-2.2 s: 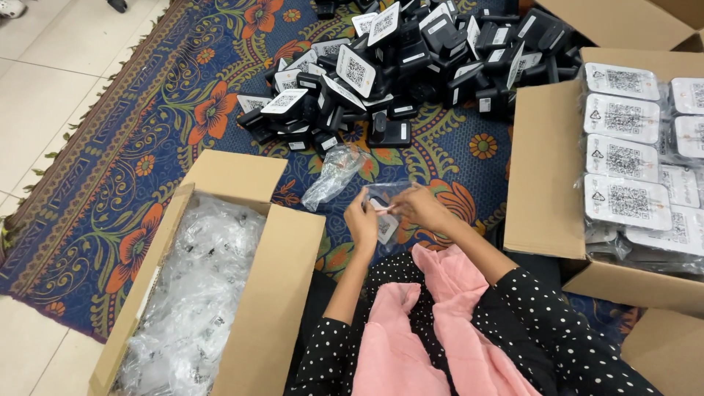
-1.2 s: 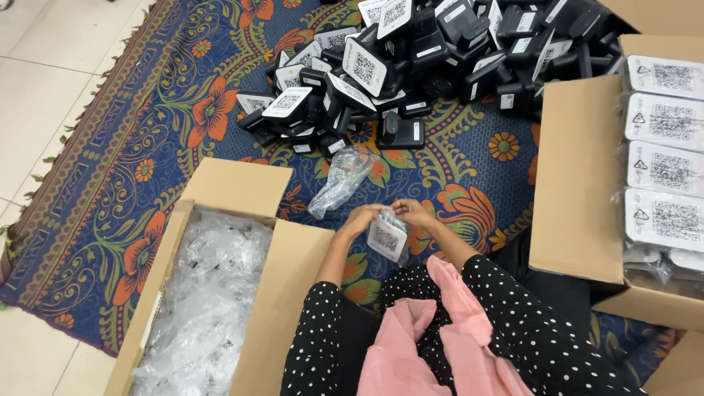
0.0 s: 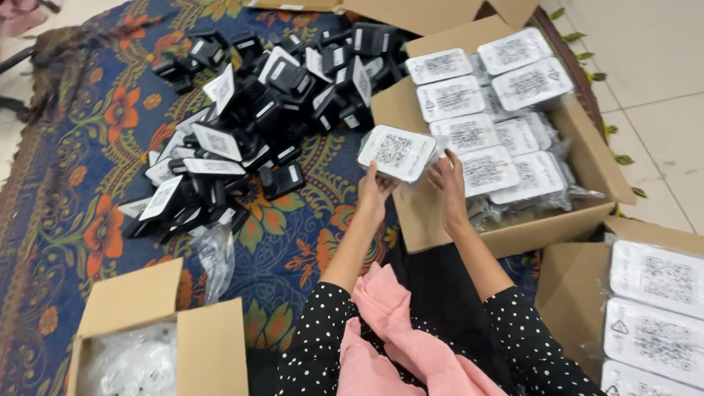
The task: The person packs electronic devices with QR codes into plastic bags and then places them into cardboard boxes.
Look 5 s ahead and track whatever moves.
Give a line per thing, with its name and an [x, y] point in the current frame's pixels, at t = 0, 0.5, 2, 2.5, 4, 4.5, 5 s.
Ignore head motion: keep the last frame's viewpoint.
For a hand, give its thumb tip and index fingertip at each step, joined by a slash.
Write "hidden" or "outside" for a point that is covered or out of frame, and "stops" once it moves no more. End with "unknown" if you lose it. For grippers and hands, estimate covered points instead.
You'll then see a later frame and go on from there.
QR code stand in a clear bag: [397, 153] [551, 119] [559, 93] [521, 112] stops
clear plastic bag: [215, 259] [215, 259] [215, 259] [215, 259] [284, 250] [271, 222] [276, 228]
left hand: [373, 164]/[384, 165] [521, 145]/[529, 147] [450, 142]/[449, 120] [279, 228]/[266, 221] [272, 252]/[275, 245] [313, 251]/[315, 239] [316, 251]/[319, 237]
right hand: [446, 161]/[443, 153] [567, 125]/[581, 116] [502, 104]/[520, 78] [301, 214]/[300, 201] [306, 229]/[300, 220] [313, 240]/[301, 229] [319, 245]/[299, 228]

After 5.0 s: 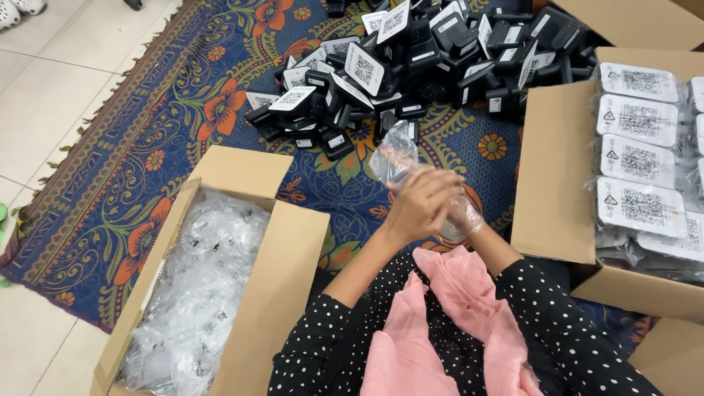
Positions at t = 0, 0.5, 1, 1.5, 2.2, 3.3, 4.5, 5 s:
clear plastic bag: [405, 165] [419, 197] [398, 183] [365, 182] [353, 173] [356, 189] [405, 195] [395, 204]
black stand with white QR code plate: [400, 128] [400, 128] [400, 128] [400, 128] [387, 133] [433, 188] [408, 192] [393, 220]
left hand: [446, 199]/[456, 187] [389, 159]/[388, 158] [345, 148]/[341, 152] [318, 157]/[307, 156] [401, 183]/[387, 172] [375, 211]/[380, 200] [429, 218]/[444, 187] [382, 197]/[375, 181]
right hand: [416, 201]/[405, 179] [395, 203]/[388, 179] [402, 224]/[393, 170] [416, 211]/[421, 168] [396, 154]/[401, 121] [438, 204]/[446, 188] [429, 203]/[426, 199] [392, 200]/[392, 195]

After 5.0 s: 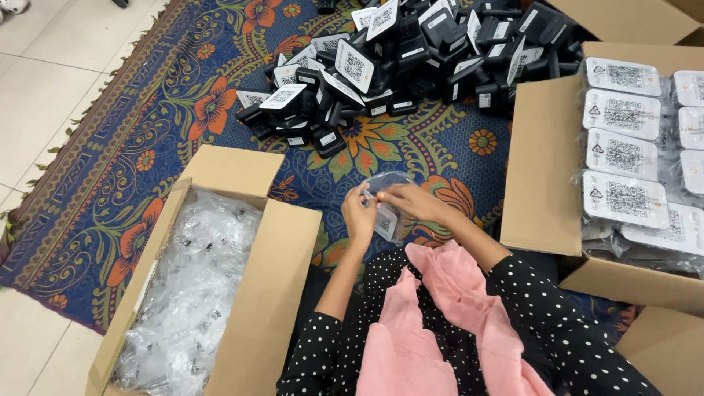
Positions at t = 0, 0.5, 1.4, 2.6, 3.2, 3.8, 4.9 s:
clear plastic bag: [386, 206] [384, 220] [377, 225] outside outside outside hidden
black stand with white QR code plate: [385, 221] [382, 227] [376, 225] outside outside outside hidden
left hand: [374, 198]/[366, 182] [381, 205]/[387, 196] [373, 214]/[375, 211] [666, 218]/[664, 226] [664, 227]/[658, 233] [589, 197]/[597, 201] [344, 88]/[318, 83]
right hand: [383, 201]/[383, 196] [390, 197]/[385, 193] [388, 210]/[385, 208] outside/[694, 183] [702, 172]/outside [684, 163]/[678, 160] [392, 90]/[404, 79]

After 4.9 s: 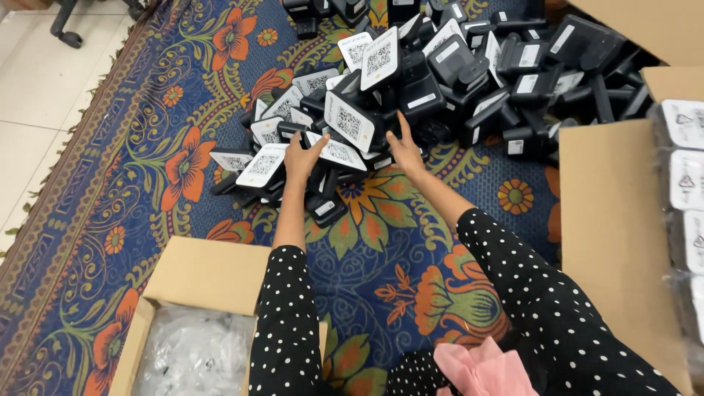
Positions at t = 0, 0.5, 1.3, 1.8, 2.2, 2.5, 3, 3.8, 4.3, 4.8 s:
black stand with white QR code plate: [336, 152] [326, 147] [370, 253] [371, 277] stops
black stand with white QR code plate: hidden [368, 126] [423, 273] [430, 271] stops
clear plastic bag: hidden hidden hidden hidden hidden [210, 344] [344, 328] [357, 283] [363, 277] [394, 311]
left hand: [326, 138]/[295, 132] [316, 145]/[302, 130] [351, 246]/[341, 240] [218, 294]/[206, 288] [231, 345]/[213, 345] [194, 341]/[184, 338] [315, 293]/[318, 287] [306, 261]/[322, 286] [298, 263]/[312, 272] [322, 277]/[327, 280]
right hand: [386, 135]/[398, 116] [360, 113]/[361, 113] [413, 249]/[420, 228] [261, 299]/[255, 282] [236, 372]/[247, 359] [242, 376]/[239, 360] [362, 316]/[363, 291] [429, 300]/[409, 287] [423, 289]/[417, 290] [434, 325]/[408, 296]

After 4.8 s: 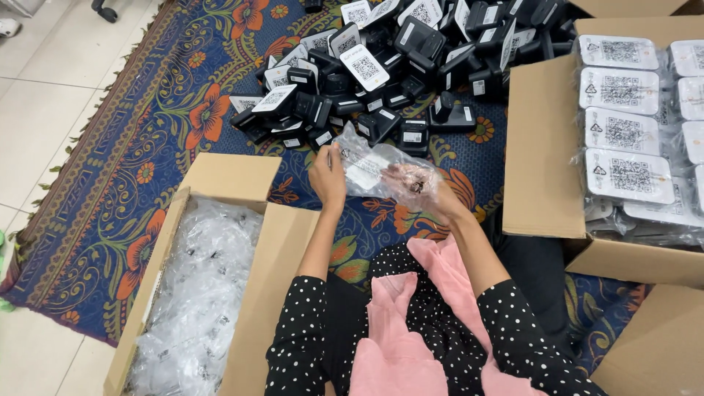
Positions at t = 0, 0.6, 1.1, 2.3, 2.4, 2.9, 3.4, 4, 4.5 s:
black stand with white QR code plate: [413, 166] [413, 166] [413, 166] [413, 166] [412, 171] [388, 205] [393, 212] [443, 140] [428, 158]
clear plastic bag: [385, 171] [382, 170] [371, 171] [372, 172] [369, 172] [354, 174] [354, 184] [369, 172] [386, 156]
left hand: [336, 144]/[338, 154] [327, 141]/[331, 151] [314, 139]/[315, 140] [362, 173]/[367, 167] [361, 175]/[367, 170] [360, 192]/[352, 167] [339, 187]/[347, 174] [361, 166]/[364, 145] [374, 144]/[394, 114]
right hand: [412, 169]/[396, 162] [419, 169]/[390, 153] [437, 145]/[390, 140] [429, 162]/[422, 162] [419, 178]/[422, 157] [389, 222]/[391, 186] [402, 238]/[403, 202] [464, 154]/[455, 150] [453, 162]/[441, 153]

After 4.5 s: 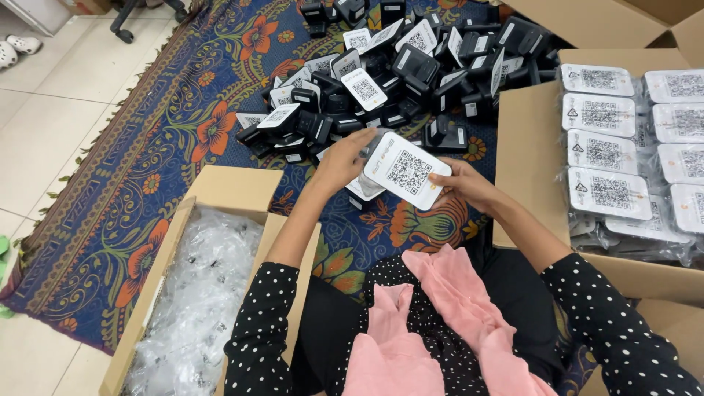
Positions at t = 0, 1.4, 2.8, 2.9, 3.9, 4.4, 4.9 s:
black stand with white QR code plate: [407, 171] [380, 229] [374, 209] stops
clear plastic bag: [368, 168] [381, 215] [373, 188] [373, 188] [373, 193] [376, 200] [376, 204]
left hand: [358, 157]/[376, 130] [371, 203]/[356, 187] [326, 158]/[321, 140] [338, 183]/[320, 153] [355, 180]/[365, 187] [371, 188]/[369, 186] [373, 190]/[370, 181]
right hand: [430, 174]/[420, 167] [392, 214]/[383, 198] [411, 135]/[411, 126] [407, 157]/[414, 137] [390, 178]/[387, 184] [386, 185]/[386, 181] [385, 195]/[379, 191]

